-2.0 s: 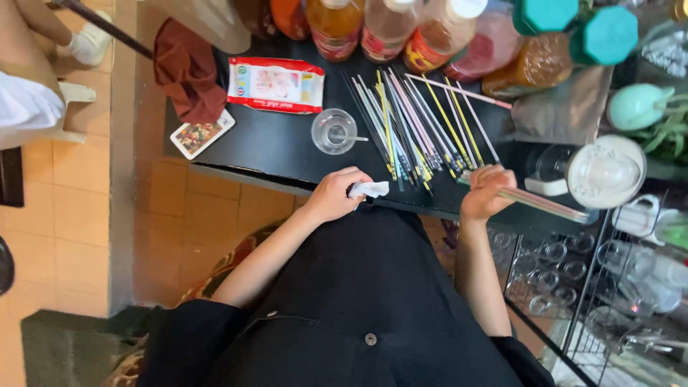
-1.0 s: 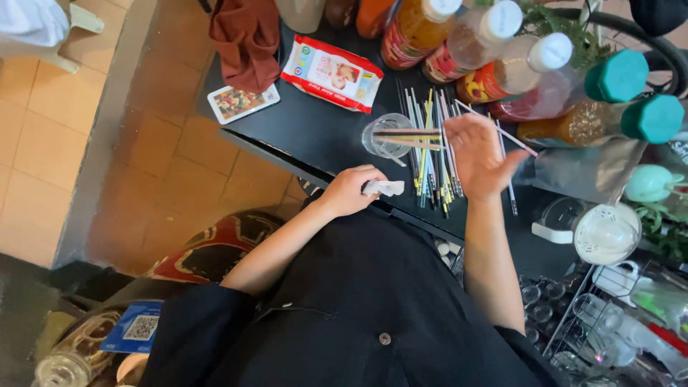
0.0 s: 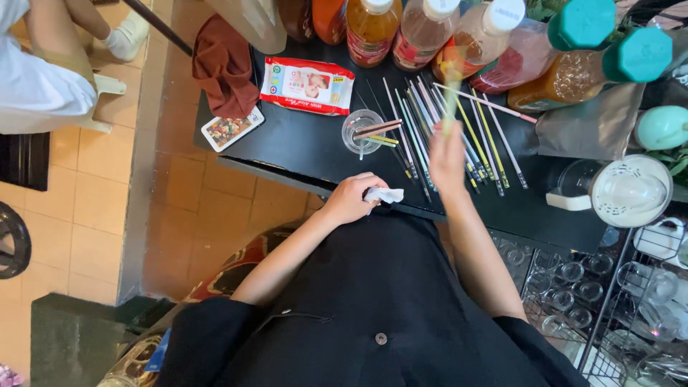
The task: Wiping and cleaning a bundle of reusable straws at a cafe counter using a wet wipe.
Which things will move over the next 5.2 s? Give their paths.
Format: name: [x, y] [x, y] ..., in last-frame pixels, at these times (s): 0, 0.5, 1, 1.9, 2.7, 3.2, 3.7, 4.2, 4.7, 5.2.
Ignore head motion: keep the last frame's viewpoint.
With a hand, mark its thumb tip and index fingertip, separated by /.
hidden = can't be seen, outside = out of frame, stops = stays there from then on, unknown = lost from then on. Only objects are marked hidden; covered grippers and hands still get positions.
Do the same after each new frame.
crumpled white wet wipe: [384, 196] [380, 196] [369, 193] [364, 195] [373, 197] [374, 198] [377, 195] [374, 197] [374, 199] [366, 190]
bunch of yellow and pale blue straws: [450, 108] [467, 206] [518, 185] [380, 134] [380, 134] [380, 134] [380, 134] [380, 134] [380, 134] hidden
bunch of black and pale straws: hidden hidden hidden hidden [410, 137] [404, 148] [455, 141] [459, 184] [486, 159] [419, 127]
left hand: [378, 201]/[385, 191] [376, 202]/[381, 192] [367, 196]/[372, 191] [360, 193]/[366, 192] [369, 196]/[375, 194] [371, 196]/[376, 197] [373, 195]/[379, 193] [370, 195]/[375, 193] [370, 196]/[375, 193] [361, 188]/[368, 186]
right hand: [439, 131]/[437, 130] [447, 184]/[444, 198] [493, 173]/[464, 176] [428, 116]/[419, 118] [411, 149]/[413, 132] [400, 154]/[412, 153] [441, 157]/[436, 156] [433, 169]/[422, 175] [447, 139]/[436, 153] [354, 106]/[362, 118]

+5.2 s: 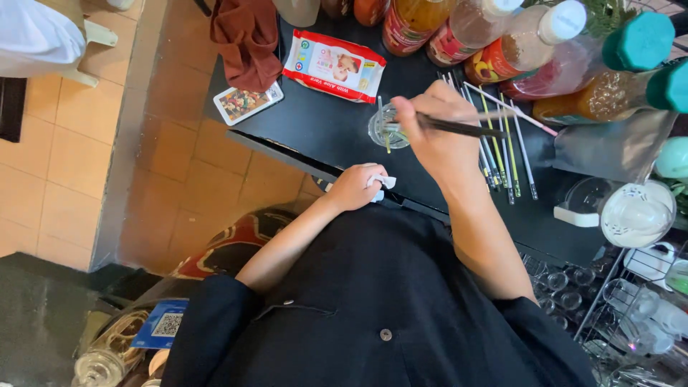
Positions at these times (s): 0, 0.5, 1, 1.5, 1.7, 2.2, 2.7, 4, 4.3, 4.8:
bunch of black and pale straws: [446, 126] [420, 133] [393, 127] [393, 127] [393, 127] [393, 127] [393, 127] hidden hidden hidden
bunch of teal and black straws: hidden hidden [453, 144] [440, 142] [438, 142] [434, 140] [488, 145] [430, 110] [394, 136] [394, 136]
left hand: [377, 181]/[383, 179] [383, 184]/[388, 183] [384, 184]/[389, 182] [388, 189]/[393, 187] [388, 189]/[394, 187] [389, 189]/[393, 187] [386, 191]/[392, 190] [372, 189]/[378, 186] [379, 186]/[384, 183] [390, 188]/[395, 186]
right hand: [400, 97]/[406, 111] [390, 130]/[394, 123] [481, 134]/[469, 115] [434, 161]/[447, 143] [438, 159]/[446, 143] [437, 154]/[440, 146] [471, 139]/[458, 143] [390, 112]/[403, 108] [490, 123]/[479, 121] [437, 160]/[452, 139]

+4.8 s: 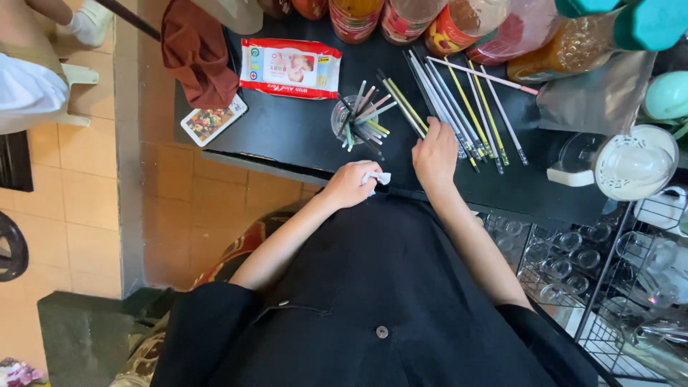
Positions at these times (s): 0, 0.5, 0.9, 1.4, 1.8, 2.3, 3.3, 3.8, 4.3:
crumpled white wet wipe: [376, 178] [373, 179] [363, 191] [320, 188] [219, 120] [316, 126] [358, 196] [422, 151] [363, 184]
bunch of yellow, cream and black straws: [415, 118] [451, 128] [443, 137] [323, 178] [243, 111] [331, 111] [343, 101] stops
bunch of pale blue and lilac straws: hidden hidden hidden hidden hidden [438, 99] [441, 106] [420, 147] [376, 202]
left hand: [373, 178]/[378, 176] [369, 178]/[375, 174] [361, 182]/[363, 184] [344, 177]/[347, 178] [221, 102]/[244, 109] [336, 113]/[337, 100] [377, 196]/[380, 173] [424, 140]/[439, 115] [378, 199]/[375, 195]
right hand: [418, 141]/[429, 117] [428, 133]/[433, 129] [429, 130]/[429, 133] [352, 185]/[360, 178] [408, 179]/[410, 142] [442, 154]/[446, 130] [448, 137]/[454, 129] [400, 212]/[394, 210] [384, 227]/[373, 199]

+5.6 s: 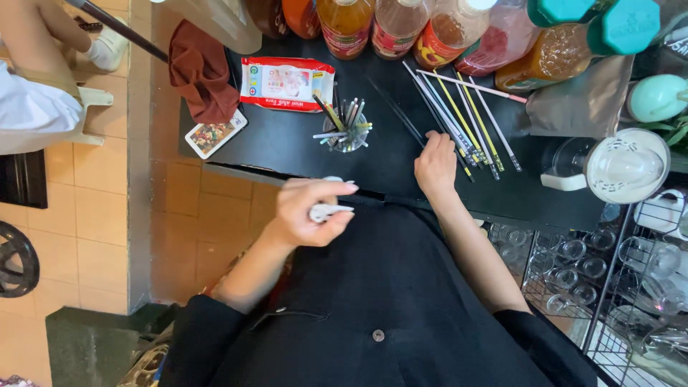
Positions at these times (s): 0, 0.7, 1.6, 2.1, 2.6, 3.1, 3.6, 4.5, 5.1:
crumpled white wet wipe: [327, 212] [372, 206] [411, 178] [376, 185] [345, 192] [332, 184] [351, 183] [375, 185] [377, 185]
bunch of black straws: [411, 124] [427, 130] [415, 177] [399, 182] [455, 134] [376, 119] [336, 118] hidden hidden
bunch of lilac and dark straws: [437, 110] [437, 110] [437, 110] [437, 110] hidden hidden hidden [433, 128] [425, 129]
left hand: [351, 209]/[348, 187] [391, 209]/[397, 191] [430, 178]/[420, 170] [410, 187]/[401, 171] [357, 195]/[356, 174] [342, 187]/[341, 167] [363, 186]/[364, 171] [387, 187]/[387, 177] [388, 188]/[389, 178]
right hand: [426, 154]/[430, 133] [435, 145]/[445, 140] [411, 178]/[408, 164] [394, 183]/[395, 183] [437, 125]/[435, 121] [345, 132]/[339, 121] [356, 137]/[364, 86] [433, 147]/[443, 139] [436, 143]/[436, 132]

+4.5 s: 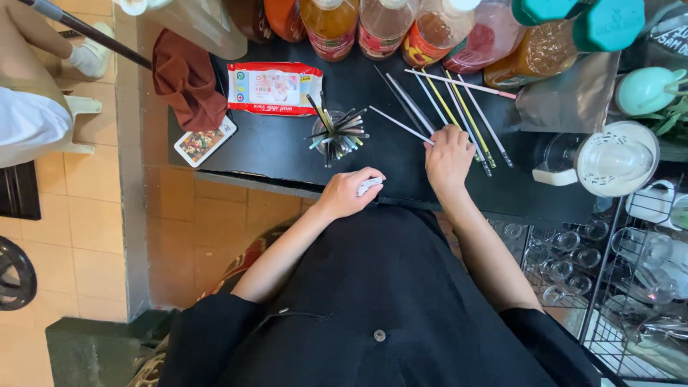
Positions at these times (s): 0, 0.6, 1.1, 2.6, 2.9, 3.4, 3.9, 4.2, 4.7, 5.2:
crumpled white wet wipe: [369, 186] [371, 186] [396, 164] [317, 187] [318, 184] [346, 191] [375, 193] [382, 190] stops
bunch of lilac and dark straws: [425, 126] [417, 127] [479, 136] [418, 147] [319, 142] [345, 126] hidden hidden hidden hidden
bunch of yellow, blue and black straws: hidden hidden hidden hidden hidden [434, 116] [436, 119] [438, 117] [433, 117] [450, 180]
left hand: [380, 188]/[380, 178] [382, 188]/[382, 179] [409, 166]/[418, 148] [327, 190]/[334, 178] [326, 187]/[332, 178] [355, 196]/[359, 191] [386, 198]/[388, 193] [394, 195]/[395, 189] stops
right hand: [425, 145]/[435, 137] [429, 140]/[428, 130] [459, 162]/[447, 165] [530, 142]/[527, 144] [332, 136]/[332, 136] [409, 154]/[415, 135] [431, 142]/[440, 113] [431, 141]/[446, 114] [434, 141]/[433, 129] [435, 169]/[421, 170]

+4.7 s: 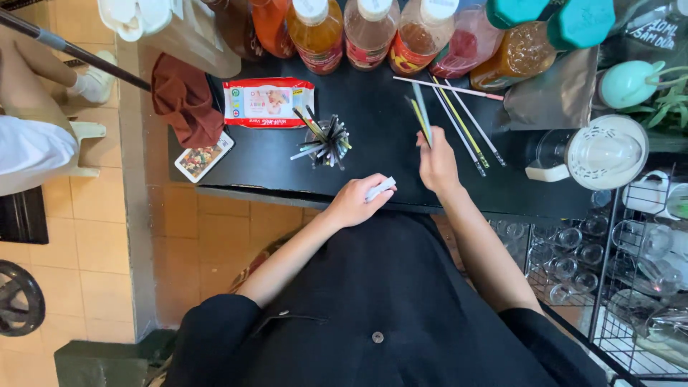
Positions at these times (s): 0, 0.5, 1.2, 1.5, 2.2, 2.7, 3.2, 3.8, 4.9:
crumpled white wet wipe: [381, 188] [381, 189] [368, 176] [368, 210] [336, 208] [351, 206] [377, 204] [376, 204] [344, 206]
bunch of yellow, blue and black straws: [424, 120] [441, 178] [444, 155] [423, 160] [288, 159] stops
bunch of yellow, lilac and black straws: [462, 124] [462, 124] [462, 124] [462, 124] [458, 120] [456, 118] [455, 127] [485, 113] [488, 110]
left hand: [391, 194]/[391, 188] [391, 194]/[392, 188] [382, 189]/[378, 157] [374, 199]/[369, 194] [343, 205]/[347, 194] [357, 199]/[360, 194] [386, 199]/[388, 195] [383, 198]/[387, 193] [350, 201]/[353, 195]
right hand: [426, 143]/[425, 132] [427, 169]/[414, 172] [420, 150]/[412, 168] [402, 157]/[399, 169] [310, 167]/[310, 124] [445, 138]/[461, 114] [456, 129]/[458, 122] [480, 130]/[482, 122] [490, 84]/[449, 105]

